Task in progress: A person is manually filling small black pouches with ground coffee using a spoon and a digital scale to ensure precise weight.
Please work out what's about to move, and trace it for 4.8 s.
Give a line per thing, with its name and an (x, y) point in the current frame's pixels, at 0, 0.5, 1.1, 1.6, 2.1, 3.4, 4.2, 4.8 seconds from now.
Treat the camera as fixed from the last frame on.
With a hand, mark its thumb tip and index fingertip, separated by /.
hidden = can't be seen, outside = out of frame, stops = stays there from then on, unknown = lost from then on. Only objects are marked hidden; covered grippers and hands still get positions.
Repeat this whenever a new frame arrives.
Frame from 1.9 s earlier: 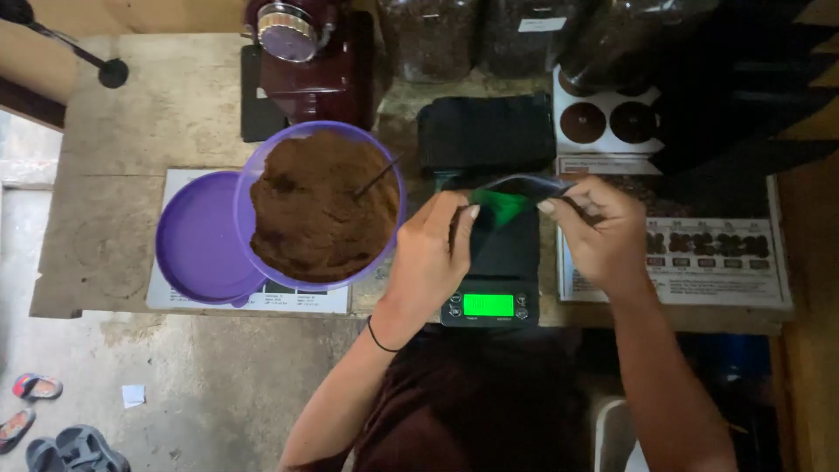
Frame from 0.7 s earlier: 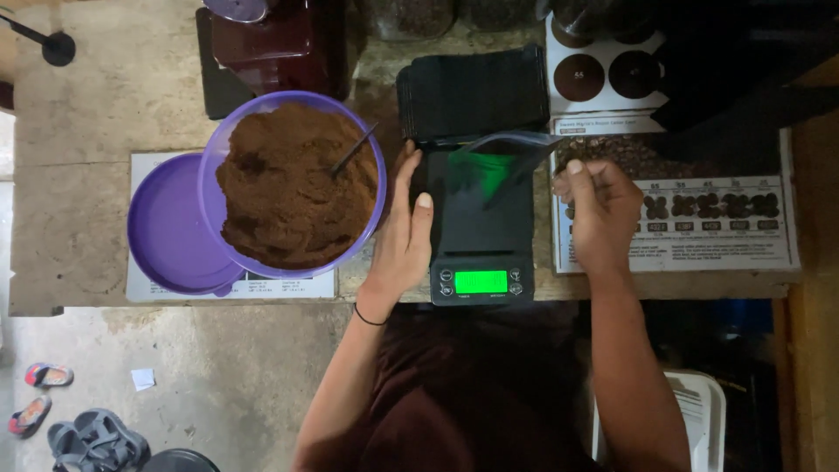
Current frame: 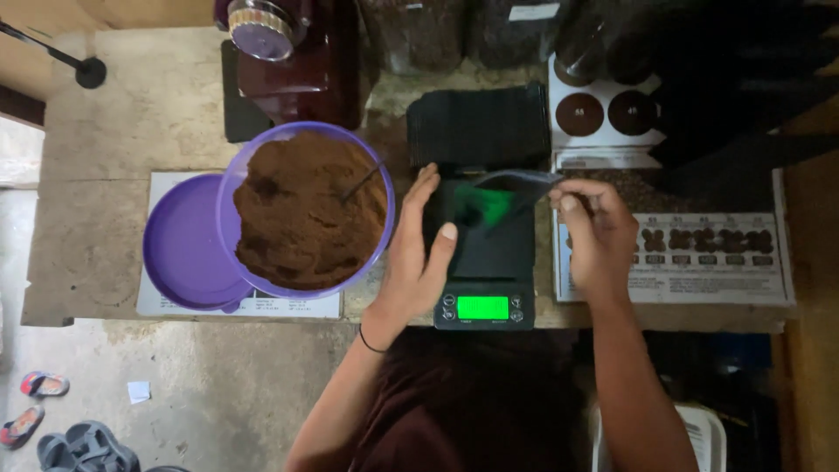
black coffee pouch: (498, 199) (489, 211) (359, 278) (226, 327) (240, 309) (252, 292) (343, 287) (496, 224)
metal spoon: (361, 184) (361, 184) (361, 184) (358, 182) (336, 173) (350, 183) (356, 185) (360, 186)
left hand: (452, 226)/(441, 178) (491, 226)/(476, 177) (413, 305)/(365, 212) (291, 343)/(237, 270) (279, 336)/(240, 265) (290, 319)/(241, 252) (403, 317)/(312, 254) (452, 229)/(461, 219)
right hand: (567, 193)/(564, 185) (514, 213)/(525, 215) (421, 344)/(414, 294) (345, 176)/(341, 165) (297, 180)/(287, 188) (348, 173)/(332, 184) (398, 353)/(400, 310) (521, 217)/(526, 205)

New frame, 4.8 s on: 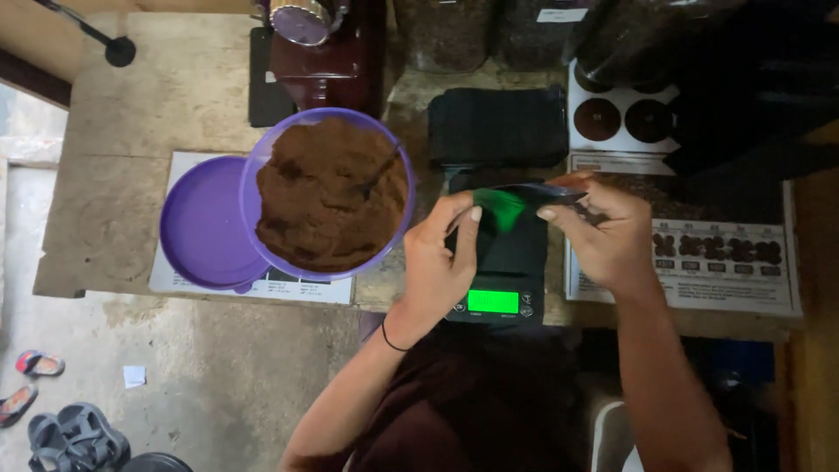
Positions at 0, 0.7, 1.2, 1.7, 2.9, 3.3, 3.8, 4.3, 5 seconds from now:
left hand: (471, 213)/(480, 204) (463, 213)/(475, 175) (453, 205)/(449, 165) (464, 216)/(454, 168) (488, 188)/(496, 196) (483, 176)/(486, 187) (464, 180)/(478, 211) (483, 174)/(489, 187) (487, 189)/(488, 181)
right hand: (539, 205)/(544, 193) (563, 205)/(559, 193) (591, 183)/(571, 203) (588, 185)/(576, 189) (520, 187)/(528, 203) (514, 186)/(519, 198) (536, 177)/(542, 198) (560, 159)/(557, 186) (525, 186)/(526, 186)

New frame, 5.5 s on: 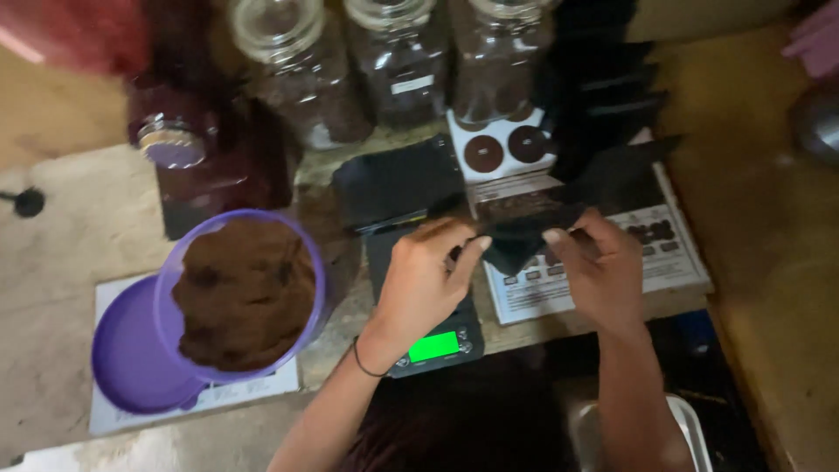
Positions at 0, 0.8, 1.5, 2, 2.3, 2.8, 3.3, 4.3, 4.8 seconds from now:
black coffee pouch: (522, 237) (630, 200) (625, 190) (625, 179) (624, 173) (619, 163) (614, 180) (612, 183) (614, 162)
black coffee pouch: (593, 20) (593, 20) (593, 20) (593, 20) (593, 20) (593, 20) (593, 20) (590, 29) (612, 27)
left hand: (485, 241)/(478, 247) (585, 209)/(569, 193) (579, 209)/(559, 177) (587, 167)/(558, 112) (587, 144)/(556, 111) (634, 169)/(554, 116) (616, 204)/(538, 130) (605, 231)/(628, 211) (605, 229)/(621, 216)
right hand: (556, 233)/(552, 231) (578, 221)/(656, 178) (591, 210)/(656, 165) (580, 207)/(648, 144) (580, 189)/(638, 133) (586, 175)/(639, 126) (634, 218)/(663, 140) outside outside

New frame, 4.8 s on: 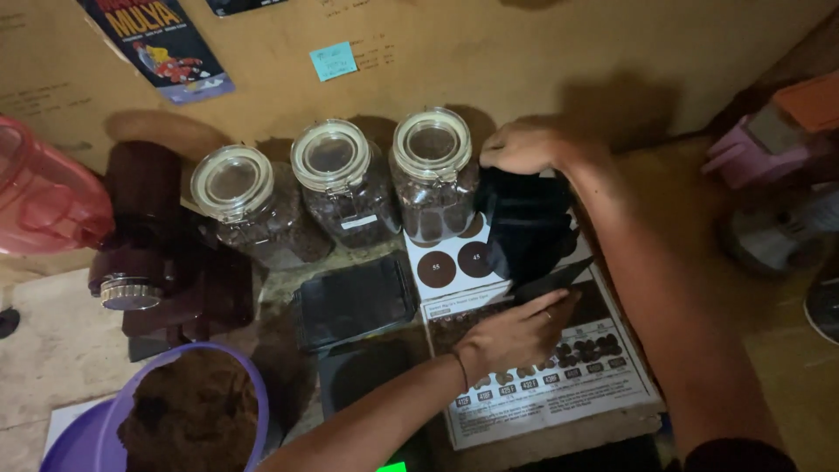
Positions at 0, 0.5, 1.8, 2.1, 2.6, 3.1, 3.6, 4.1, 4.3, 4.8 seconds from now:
black coffee pouch: (551, 285) (552, 292) (547, 302) (550, 303) (546, 290) (543, 297) stops
black coffee pouch: (522, 185) (515, 176) (505, 157) (504, 146) stops
left hand: (544, 353)/(560, 338) (538, 343)/(555, 329) (546, 311)/(501, 251) (545, 331)/(466, 228) (529, 296)/(494, 245) (536, 305)/(486, 243) (434, 389)/(438, 375) (301, 405)/(356, 370) (282, 436)/(304, 423) (339, 323)/(326, 292)
right hand: (466, 155)/(483, 151) (488, 151)/(496, 166) (520, 112)/(520, 89) (610, 172)/(610, 155) (617, 253)/(563, 235) (619, 238)/(584, 230) (618, 328)/(578, 357) (293, 441)/(283, 385) (349, 314)/(357, 327) (365, 306)/(379, 264)

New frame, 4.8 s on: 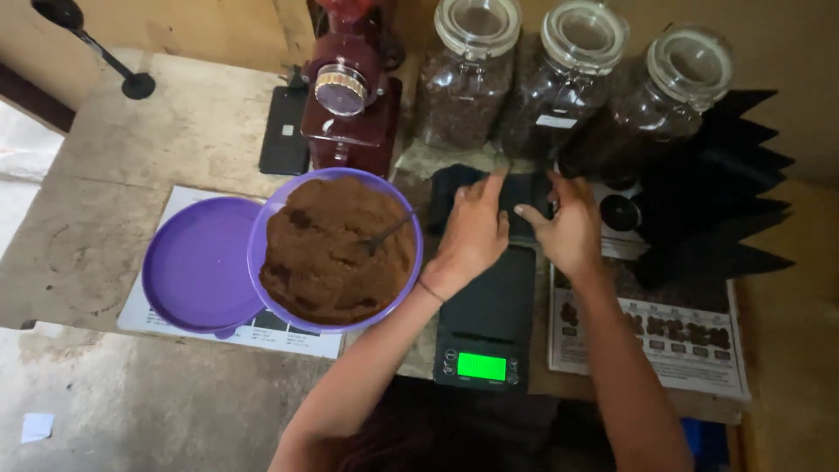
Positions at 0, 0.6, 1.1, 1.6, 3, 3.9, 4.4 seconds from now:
black coffee pouch: (505, 199) (498, 164) (495, 171) (499, 171) (495, 176) (478, 196) (487, 192)
left hand: (504, 213)/(502, 178) (534, 193)/(518, 187) (533, 204)/(532, 196) (532, 203)/(530, 197) (530, 201)/(534, 196) (517, 217)/(508, 229) (525, 211)/(519, 232)
right hand: (519, 210)/(551, 175) (539, 198)/(524, 217) (532, 210)/(536, 198) (525, 220)/(537, 198) (535, 215)/(532, 207) (536, 220)/(528, 216) (542, 214)/(535, 219)

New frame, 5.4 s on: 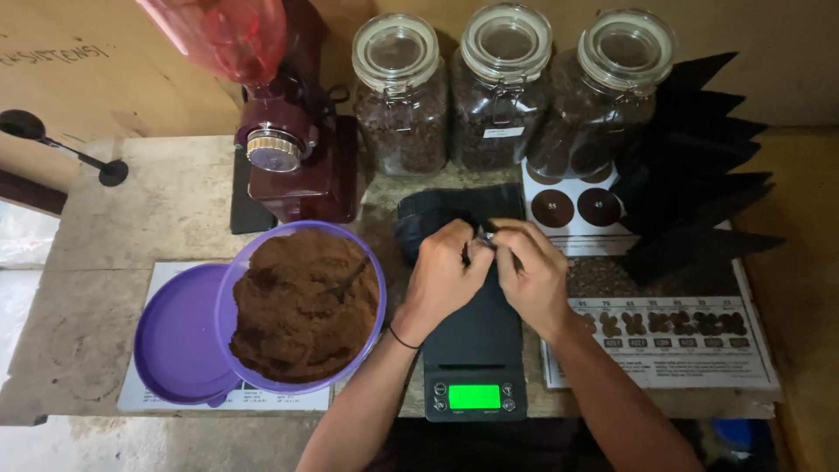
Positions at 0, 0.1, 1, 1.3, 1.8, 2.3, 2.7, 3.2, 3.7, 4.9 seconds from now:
black coffee pouch: (439, 222) (439, 221) (484, 220) (497, 224) (502, 218) (502, 217) (503, 215) (498, 215) (499, 219) (505, 223)
left hand: (476, 241)/(466, 261) (472, 238)/(465, 262) (437, 210)/(421, 191) (425, 205)/(430, 198) (433, 208)/(438, 191) (445, 213)/(436, 190) (453, 224)/(454, 203) (449, 218)/(432, 189) (437, 208)/(433, 211) (432, 208)/(442, 221)
right hand: (503, 236)/(493, 241) (501, 236)/(486, 234) (533, 227)/(508, 227) (536, 231)/(531, 228) (537, 225)/(531, 217) (532, 235)/(529, 218) (530, 241)/(527, 224) (527, 235)/(523, 220) (530, 227)/(527, 226) (543, 226)/(542, 222)

